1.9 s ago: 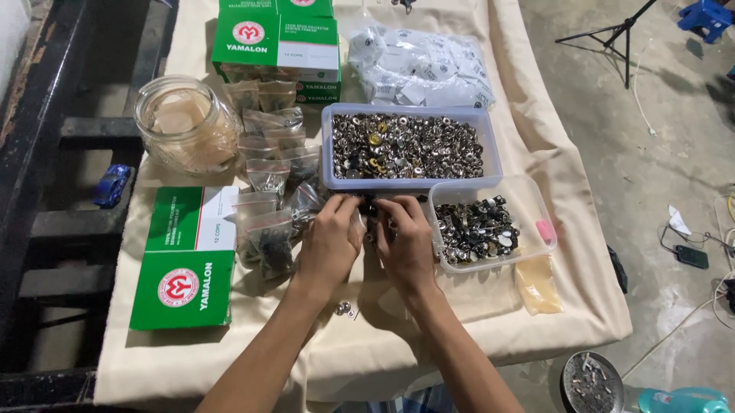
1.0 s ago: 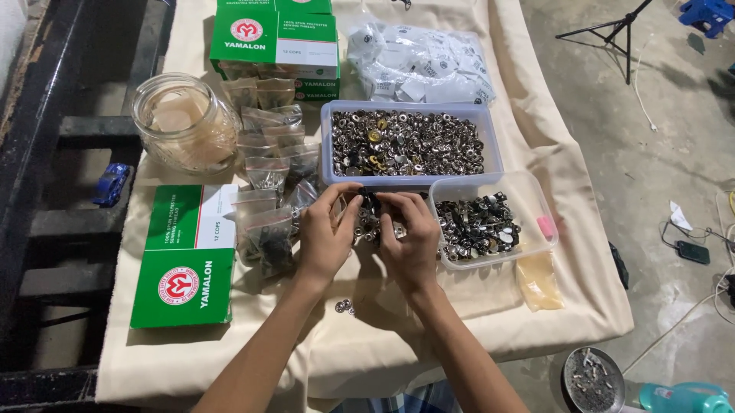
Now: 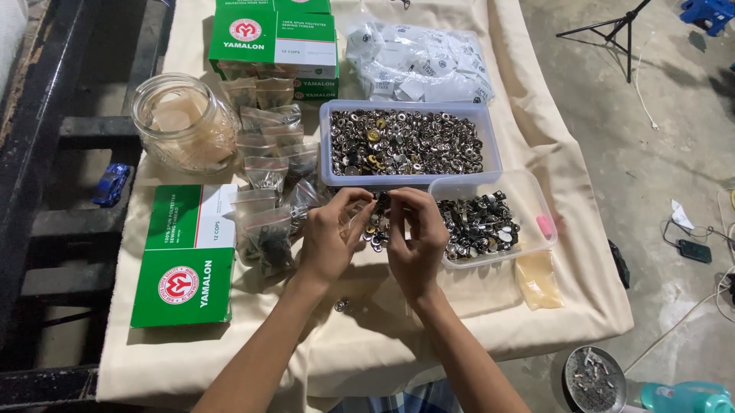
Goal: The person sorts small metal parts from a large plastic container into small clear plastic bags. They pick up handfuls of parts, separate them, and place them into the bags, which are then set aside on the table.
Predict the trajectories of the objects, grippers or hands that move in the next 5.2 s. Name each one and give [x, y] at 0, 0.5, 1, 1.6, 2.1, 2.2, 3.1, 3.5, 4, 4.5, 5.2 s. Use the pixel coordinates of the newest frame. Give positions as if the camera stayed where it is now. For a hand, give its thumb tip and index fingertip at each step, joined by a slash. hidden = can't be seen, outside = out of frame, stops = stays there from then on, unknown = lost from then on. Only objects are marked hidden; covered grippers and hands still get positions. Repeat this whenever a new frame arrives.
small clear plastic tub of metal parts: [493, 219] [493, 219] [493, 219] [493, 219] [493, 219] [493, 219] [493, 219] [493, 219] [472, 222] [420, 217] [418, 215]
small clear zip bag with dark parts: [351, 218] [354, 222] [356, 222] [332, 207] [346, 210] [349, 214] [346, 217] [345, 218] [359, 218] [349, 212] [331, 221]
small black fastener piece: [382, 201] [368, 205] [360, 213] hidden hidden hidden hidden hidden hidden hidden hidden
left hand: [375, 208]/[374, 201] [368, 218]/[368, 197] [369, 223]/[372, 198] [333, 183]/[344, 187] [364, 198]/[362, 191] [371, 202]/[366, 193] [371, 231]/[377, 219] [369, 203]/[356, 219] [366, 206]/[375, 198] [362, 200]/[367, 191] [300, 175]/[352, 194]
right hand: [397, 203]/[393, 194] [381, 208]/[377, 200] [370, 214]/[364, 208] [389, 211]/[376, 201] [384, 203]/[382, 190] [393, 204]/[392, 189] [367, 225]/[362, 216] [417, 218]/[418, 205] [402, 241]/[410, 224] [420, 214]/[419, 197] [408, 222]/[412, 211]

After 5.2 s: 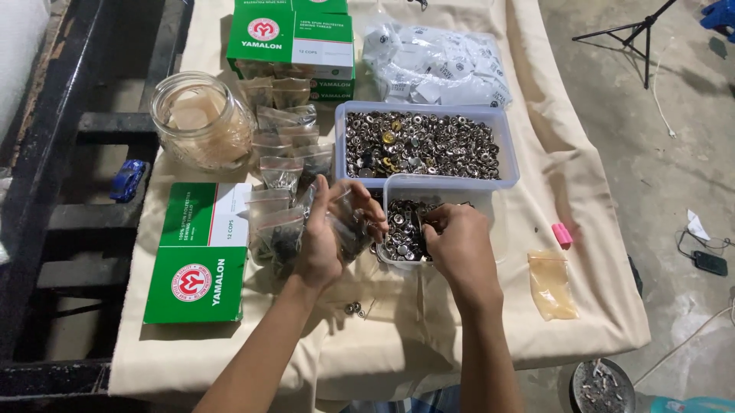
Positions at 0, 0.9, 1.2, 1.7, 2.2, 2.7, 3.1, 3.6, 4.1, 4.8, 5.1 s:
small clear zip bag with dark parts: [347, 224] [352, 204] [333, 205] [369, 205] [384, 222] [368, 205] [366, 209] [369, 210] [368, 213] [359, 203] [351, 199]
left hand: [317, 177]/[368, 198] [359, 193]/[364, 169] [321, 190]/[348, 158] [387, 217]/[363, 182] [412, 236]/[405, 199] [375, 204]/[381, 182] [386, 217]/[377, 193] [385, 213]/[382, 196] [392, 213]/[370, 199] [363, 181]/[364, 183] [349, 179]/[348, 175]
right hand: [422, 227]/[426, 216] [424, 222]/[424, 220] [426, 211]/[420, 215] [439, 206]/[434, 198] [415, 215]/[407, 212] [405, 231]/[413, 213] [406, 224]/[407, 216] [412, 216]/[412, 210] [412, 221]/[414, 215] [416, 219]/[418, 215] [412, 234]/[415, 233]

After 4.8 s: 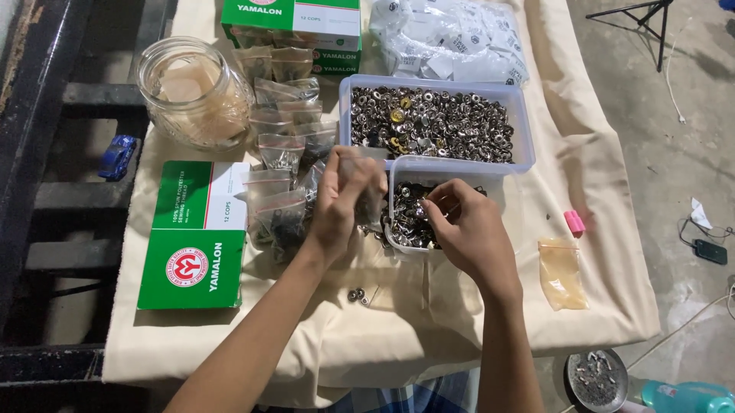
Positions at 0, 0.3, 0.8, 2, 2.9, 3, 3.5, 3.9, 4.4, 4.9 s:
small clear zip bag with dark parts: [366, 186] [358, 182] [370, 186] [379, 186] [376, 186] [374, 183] [368, 189] [363, 182] [374, 184] [351, 172]
left hand: [372, 162]/[372, 165] [357, 159]/[355, 156] [393, 196]/[384, 162] [404, 190]/[380, 150] [408, 191]/[396, 170] [404, 191]/[391, 164] [378, 167]/[390, 174] [386, 178]/[374, 166] [393, 188]/[387, 166] [360, 160]/[374, 156]
right hand: [426, 204]/[427, 200] [421, 220]/[423, 219] [425, 244]/[415, 230] [425, 213]/[424, 201] [457, 183]/[451, 179] [450, 186]/[448, 182] [444, 200]/[442, 196] [446, 200]/[446, 185] [438, 204]/[445, 191] [433, 204]/[440, 190]

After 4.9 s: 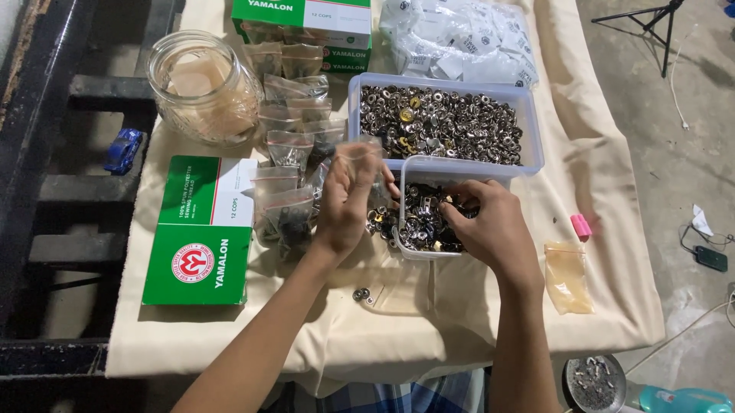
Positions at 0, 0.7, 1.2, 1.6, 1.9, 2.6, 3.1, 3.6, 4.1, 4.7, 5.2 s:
small clear plastic tub of metal parts: [452, 208] [452, 208] [452, 208] [452, 208] [452, 208] [460, 225] [460, 224] [457, 222] [444, 210] stops
small clear zip bag with dark parts: [361, 170] [362, 164] [379, 184] [381, 183] [387, 186] [385, 187] [383, 184] [387, 173] [402, 187] [408, 192] [409, 190]
left hand: [370, 158]/[383, 154] [370, 169]/[375, 146] [397, 203]/[390, 169] [397, 201]/[390, 166] [408, 206]/[396, 169] [395, 204]/[393, 169] [388, 181]/[394, 165] [381, 176]/[387, 158] [416, 202]/[412, 162] [425, 212]/[422, 166] [421, 204]/[423, 168]
right hand: [441, 204]/[448, 190] [437, 212]/[439, 205] [430, 231]/[433, 210] [446, 216]/[440, 206] [474, 226]/[466, 209] [454, 249]/[452, 223] [451, 247]/[443, 223] [450, 245]/[442, 229] [449, 213]/[452, 197] [470, 208]/[473, 187] [462, 218]/[452, 199]

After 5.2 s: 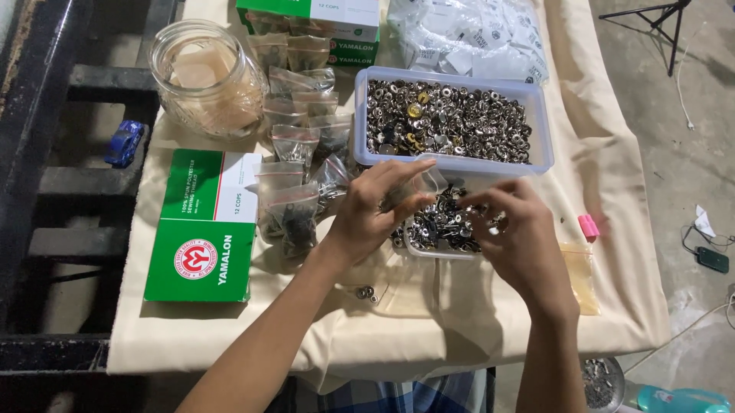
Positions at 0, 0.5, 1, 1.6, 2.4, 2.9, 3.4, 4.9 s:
small clear zip bag with dark parts: [417, 188] [414, 187] [416, 192] [398, 182] [393, 181] [408, 189] [413, 205] [396, 178]
left hand: [429, 202]/[431, 166] [427, 199]/[430, 164] [432, 204]/[437, 168] [401, 179]/[422, 148] [396, 186]/[412, 150] [423, 201]/[425, 166] [436, 212]/[439, 178] [407, 184]/[406, 156]
right hand: [470, 218]/[461, 198] [478, 200]/[477, 190] [470, 194]/[457, 170] [457, 234]/[453, 218] [453, 246]/[444, 229] [476, 208]/[474, 194] [443, 198]/[433, 189] [424, 223]/[415, 198]

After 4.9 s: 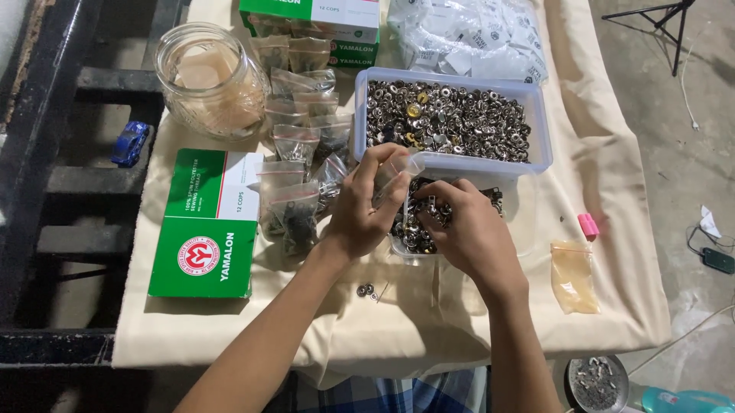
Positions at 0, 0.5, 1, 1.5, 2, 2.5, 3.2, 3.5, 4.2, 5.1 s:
small clear zip bag with dark parts: [395, 176] [395, 177] [403, 182] [403, 181] [395, 178] [409, 188] [415, 198] [396, 179] stops
small silver metal piece: hidden hidden hidden hidden [416, 216] [479, 179] [452, 198] hidden hidden hidden
left hand: [406, 182]/[405, 155] [403, 182]/[411, 151] [420, 186]/[420, 154] [427, 190]/[416, 148] [413, 184]/[410, 150] [432, 207]/[421, 164] [435, 219]/[427, 173] [407, 178]/[412, 162] [405, 191]/[406, 168] [403, 190]/[406, 164]
right hand: [423, 221]/[414, 197] [430, 219]/[424, 198] [426, 218]/[421, 208] [420, 217]/[417, 209] [418, 224]/[411, 208] [485, 182]/[471, 168] [452, 204]/[462, 187] [471, 181]/[460, 175] [433, 210]/[427, 198] [432, 224]/[432, 203]

